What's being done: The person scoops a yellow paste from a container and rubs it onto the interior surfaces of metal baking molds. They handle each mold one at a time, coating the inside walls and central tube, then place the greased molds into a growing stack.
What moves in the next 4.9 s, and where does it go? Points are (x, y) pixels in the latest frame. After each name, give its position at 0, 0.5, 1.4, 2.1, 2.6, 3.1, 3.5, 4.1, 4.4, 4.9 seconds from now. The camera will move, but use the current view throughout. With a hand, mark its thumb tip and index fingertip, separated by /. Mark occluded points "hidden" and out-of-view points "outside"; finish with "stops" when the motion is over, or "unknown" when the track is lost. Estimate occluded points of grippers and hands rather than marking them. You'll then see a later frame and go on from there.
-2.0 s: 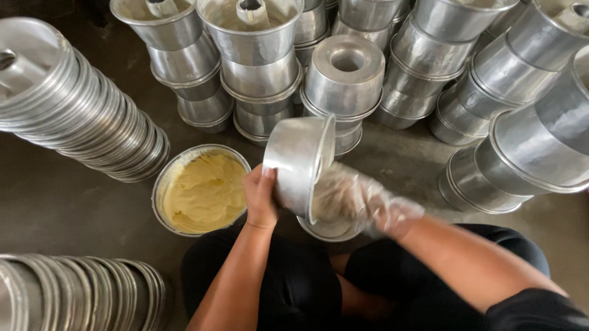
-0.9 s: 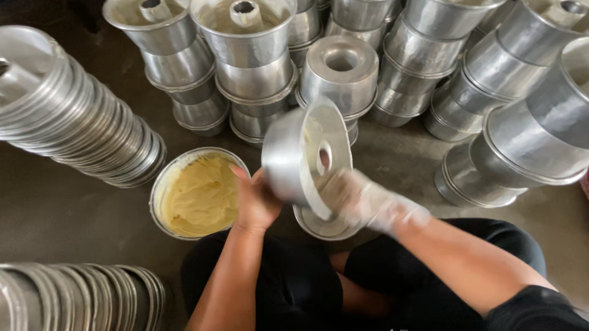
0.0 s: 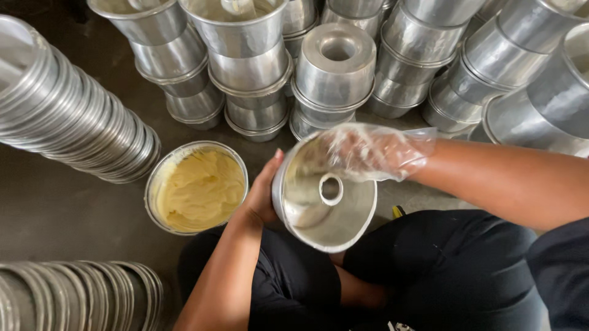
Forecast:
aluminum tube cake mold: (325, 191) (299, 164) (342, 171) (331, 172) (339, 185) (323, 178) (319, 179) (322, 132) (349, 41) (341, 22)
aluminum tube cake mold: (326, 204) (326, 204) (326, 204) (326, 204) (326, 204) (326, 204) (326, 204) (326, 204) (326, 204) (321, 185)
left hand: (277, 152)/(310, 159) (257, 159)/(279, 149) (318, 194)/(323, 170) (305, 164)/(325, 169) (312, 176)/(326, 168) (272, 161)/(301, 156) (271, 162)/(298, 156) (271, 158)/(300, 140) (290, 137)/(305, 125) (312, 178)/(299, 168)
right hand: (321, 159)/(307, 156) (315, 202)/(302, 193) (327, 151)/(315, 139) (325, 183)/(313, 171) (349, 156)/(340, 141) (343, 200)/(331, 191) (342, 201)/(336, 189) (345, 153)/(337, 144) (387, 42)/(378, 34) (357, 14)/(350, 4)

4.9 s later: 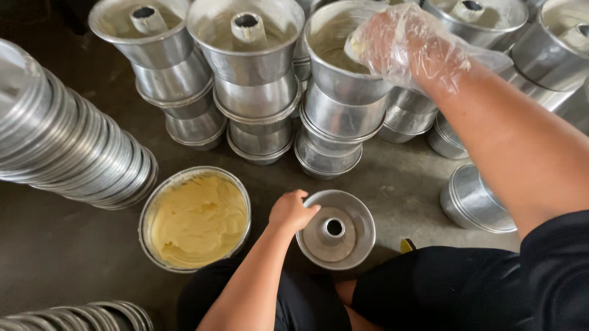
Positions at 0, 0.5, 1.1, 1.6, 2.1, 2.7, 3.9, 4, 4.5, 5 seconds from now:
aluminum tube cake mold: (335, 229) (340, 231) (352, 286) (50, 244) (34, 208) (43, 205) (365, 272) (347, 261) (340, 266) (368, 239)
left hand: (318, 207)/(304, 195) (310, 213)/(303, 209) (296, 191)/(284, 174) (184, 197)/(183, 188) (109, 226)/(91, 211) (109, 232)/(96, 207) (281, 215)/(304, 196) (277, 212)/(298, 199) (264, 204)/(295, 191) (269, 203)/(303, 194)
right hand: (371, 44)/(364, 34) (403, 42)/(397, 15) (322, 207)/(305, 187) (184, 137)/(169, 120) (179, 186)/(175, 179) (189, 213)/(173, 213) (326, 249)/(315, 227) (322, 256)/(309, 235) (329, 243)/(316, 228) (331, 242)/(323, 234)

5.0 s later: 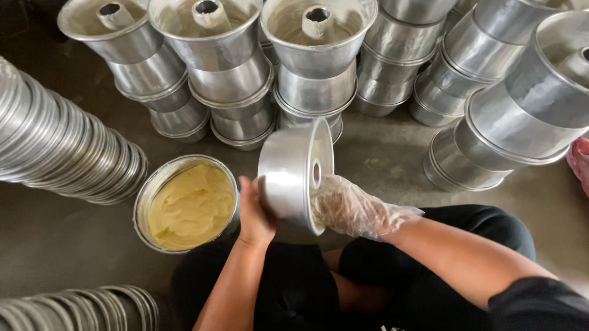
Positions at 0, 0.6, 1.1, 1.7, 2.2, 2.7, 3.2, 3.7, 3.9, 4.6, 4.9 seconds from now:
aluminum tube cake mold: (296, 177) (307, 186) (309, 197) (308, 183) (330, 177) (308, 182) (295, 176) (309, 201) (312, 212) (305, 172) (346, 180)
left hand: (245, 179)/(280, 169) (267, 173)/(294, 174) (264, 181)/(292, 176) (260, 171)/(285, 164) (303, 192)/(310, 172) (290, 189)/(298, 183) (242, 170)/(270, 158) (255, 163)/(292, 167) (263, 168)/(295, 176) (263, 166)/(287, 161) (335, 202)/(331, 187)
right hand: (311, 212)/(303, 206) (320, 186)/(308, 172) (303, 199)/(297, 180) (293, 198)/(278, 194) (314, 173)/(307, 168) (293, 164)/(286, 162) (285, 207)/(278, 203) (326, 163)/(308, 161) (324, 186)/(310, 179) (329, 159)/(326, 149) (344, 174)/(337, 166)

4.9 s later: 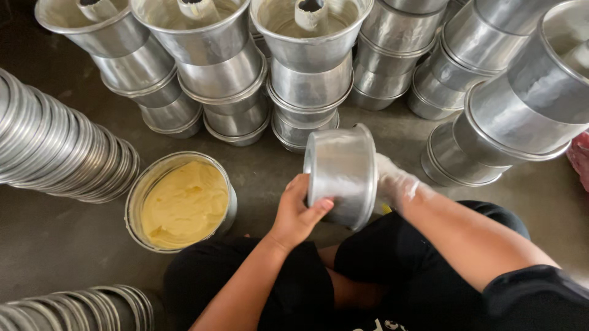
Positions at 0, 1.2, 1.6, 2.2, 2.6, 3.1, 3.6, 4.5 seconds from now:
aluminum tube cake mold: (341, 177) (375, 131) stops
aluminum tube cake mold: hidden hidden hidden outside outside outside outside (259, 162)
small stack of nested aluminum molds: hidden hidden hidden outside outside outside outside (269, 196)
left hand: (329, 200)/(325, 184) (366, 159)/(357, 145) (363, 161)/(348, 154) outside outside outside outside (223, 195)/(200, 167)
right hand: (339, 170)/(332, 162) (371, 135)/(373, 137) (372, 132)/(375, 129) (206, 195)/(190, 204) (58, 285)/(53, 278) (71, 286)/(66, 288) (77, 295)/(72, 283) (327, 168)/(314, 149)

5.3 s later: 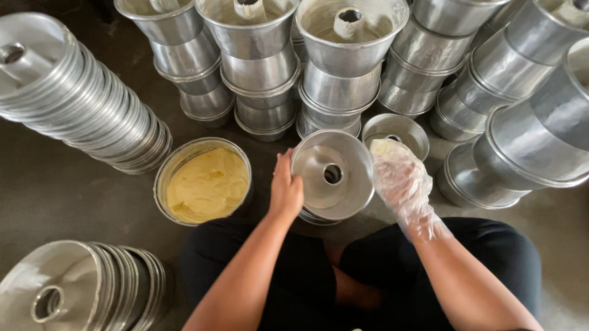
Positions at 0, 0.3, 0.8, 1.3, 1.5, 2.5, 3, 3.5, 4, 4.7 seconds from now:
aluminum tube cake mold: (332, 174) (344, 171) (287, 160) (139, 153) (153, 149) (288, 154) (316, 167) (318, 178) (303, 166) (305, 172)
small stack of nested aluminum molds: (329, 196) (314, 193) stops
left hand: (294, 176)/(292, 150) (316, 194)/(321, 159) (295, 189)/(285, 165) (168, 161)/(151, 157) (177, 161)/(163, 157) (244, 175)/(265, 160) (273, 173)/(295, 167) (270, 156)/(294, 154) (280, 176)/(293, 169) (283, 187)/(298, 171)
right hand: (377, 169)/(372, 154) (337, 170)/(339, 153) (284, 159)/(277, 154) (224, 180)/(219, 181) (231, 195)/(233, 199) (310, 191)/(299, 177) (309, 214)/(300, 199) (351, 158)/(338, 154) (313, 194)/(310, 182) (327, 187)/(320, 184)

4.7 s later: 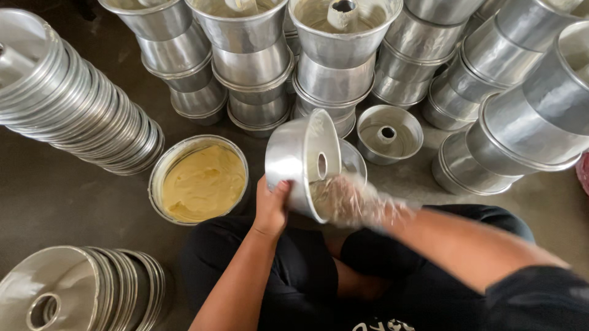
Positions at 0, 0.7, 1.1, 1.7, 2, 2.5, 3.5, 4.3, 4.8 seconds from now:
aluminum tube cake mold: (304, 165) (313, 180) (323, 177) (328, 173) (326, 179) (336, 184) (387, 126) (400, 126) (394, 125)
left hand: (283, 181)/(296, 164) (274, 175)/(298, 170) (272, 163)/(300, 160) (292, 169)/(321, 165) (316, 189)/(321, 174) (290, 165)/(312, 165) (391, 143)/(379, 129) (398, 159)/(401, 130) (391, 146)/(400, 127)
right hand: (325, 179)/(318, 177) (319, 189)/(321, 172) (318, 213)/(308, 199) (329, 176)/(322, 161) (327, 166)/(322, 152) (322, 197)/(309, 180) (390, 167)/(378, 151) (456, 120)/(464, 100) (456, 130)/(456, 107)

